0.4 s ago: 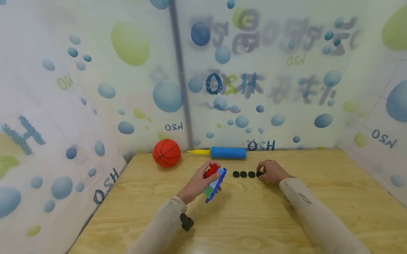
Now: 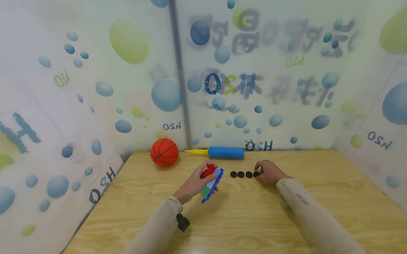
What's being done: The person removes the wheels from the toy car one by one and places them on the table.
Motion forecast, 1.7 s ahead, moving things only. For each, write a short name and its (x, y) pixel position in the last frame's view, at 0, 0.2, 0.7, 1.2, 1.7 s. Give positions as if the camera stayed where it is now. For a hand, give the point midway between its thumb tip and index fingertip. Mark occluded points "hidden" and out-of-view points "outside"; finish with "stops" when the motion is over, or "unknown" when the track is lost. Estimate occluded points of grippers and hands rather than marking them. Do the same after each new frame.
left hand: (214, 170) (214, 171) (214, 170) (217, 170) (222, 173)
right hand: (252, 175) (252, 175) (250, 174) (226, 174) (219, 178)

